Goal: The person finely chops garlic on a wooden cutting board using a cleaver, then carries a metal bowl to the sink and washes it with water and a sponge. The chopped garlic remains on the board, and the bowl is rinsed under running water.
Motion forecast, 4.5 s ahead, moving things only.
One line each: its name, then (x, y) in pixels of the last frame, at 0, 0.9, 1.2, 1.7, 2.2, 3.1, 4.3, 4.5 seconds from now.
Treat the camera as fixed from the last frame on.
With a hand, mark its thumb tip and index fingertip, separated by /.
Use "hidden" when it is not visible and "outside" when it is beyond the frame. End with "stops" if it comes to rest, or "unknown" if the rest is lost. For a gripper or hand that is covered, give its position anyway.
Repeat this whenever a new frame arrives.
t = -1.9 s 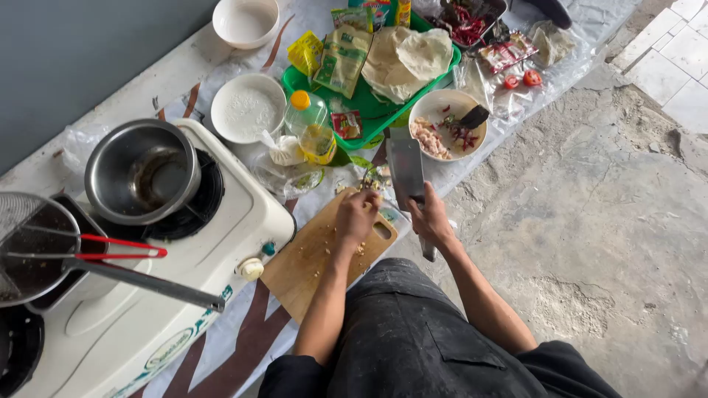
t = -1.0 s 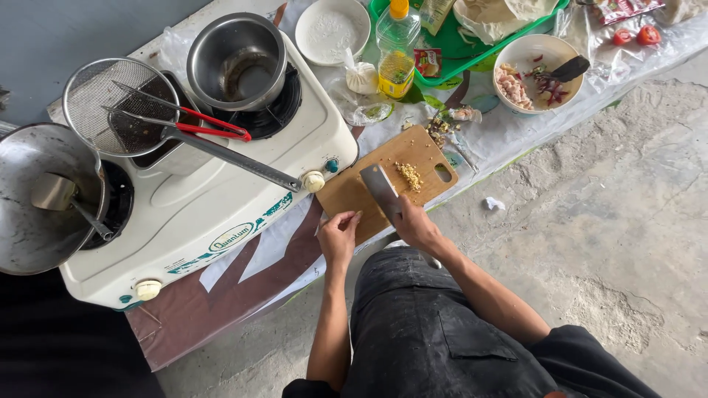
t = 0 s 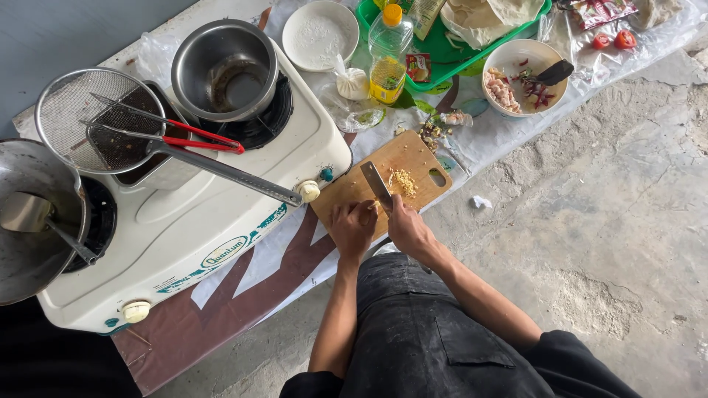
steel cleaver: (377, 185) (389, 171) (377, 181) (373, 182) (382, 173) (373, 184) stops
right hand: (394, 214)/(394, 205) (394, 202)/(398, 195) (389, 211)/(393, 200) (385, 210)/(390, 201) (390, 202)/(396, 190) (385, 214)/(390, 202) stops

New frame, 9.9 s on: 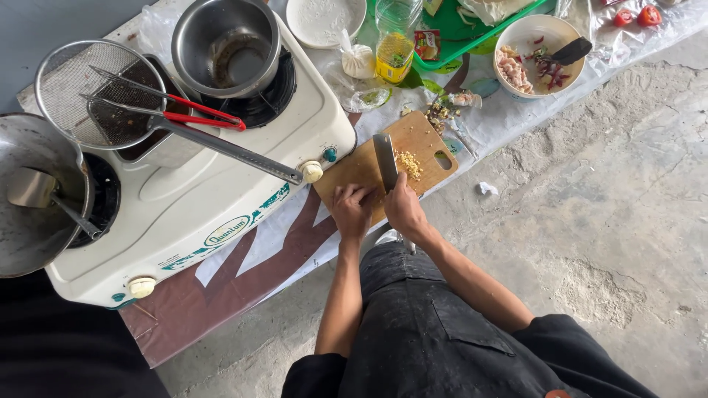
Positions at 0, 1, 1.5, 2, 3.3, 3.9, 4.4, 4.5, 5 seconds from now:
steel cleaver: (386, 160) (375, 170) (373, 170) (378, 178) (385, 171) (382, 174) (387, 164) (388, 166) (384, 170)
right hand: (391, 193)/(400, 180) (388, 202)/(397, 185) (383, 204)/(389, 191) (394, 209)/(396, 199) (397, 201)/(402, 188) (396, 207)/(401, 189) (393, 193)/(400, 186) (397, 195)/(402, 186) (395, 201)/(400, 187)

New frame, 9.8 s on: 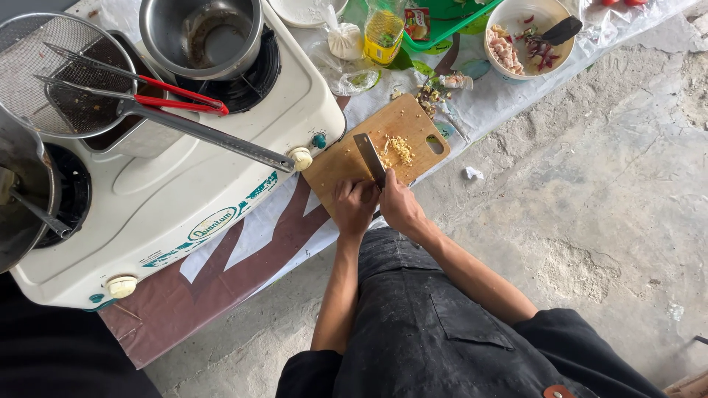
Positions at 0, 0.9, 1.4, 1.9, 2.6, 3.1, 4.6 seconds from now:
steel cleaver: (370, 158) (382, 144) (387, 136) (396, 129) (377, 158) (377, 157) (375, 145)
pile of chopped garlic: (399, 149) (399, 149) (387, 163) (393, 148) stops
left hand: (377, 188)/(372, 184) (370, 176)/(370, 169) (394, 189)/(386, 179) (377, 178)/(375, 169) stops
right hand: (382, 189)/(388, 181) (393, 174)/(398, 158) (399, 166)/(403, 149) (412, 156)/(413, 147) (404, 167)/(395, 159) (408, 171)/(407, 167) (401, 163)/(402, 153)

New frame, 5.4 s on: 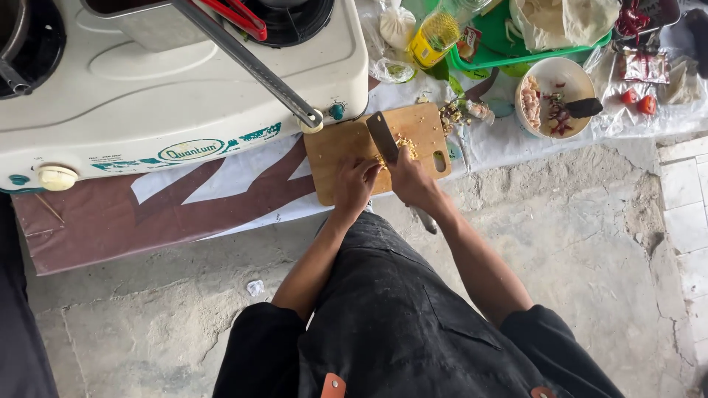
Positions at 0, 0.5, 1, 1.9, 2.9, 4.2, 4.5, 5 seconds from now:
garlic piece: (381, 163) (382, 163) (382, 163) (384, 165) (386, 163) (375, 161) (360, 167) (365, 160)
left hand: (379, 167)/(377, 162) (374, 166)/(376, 158) (380, 168)/(377, 159) (380, 165)/(377, 159) (381, 164)/(379, 160) (375, 169)/(374, 160) (371, 164)/(366, 155) (357, 157)/(363, 151)
right hand: (390, 162)/(401, 162) (393, 162)/(400, 153) (399, 173)/(405, 160) (396, 164)/(399, 158) (399, 162)/(400, 147) (395, 166)/(398, 161) (397, 174)/(401, 154) (401, 177)/(409, 162)

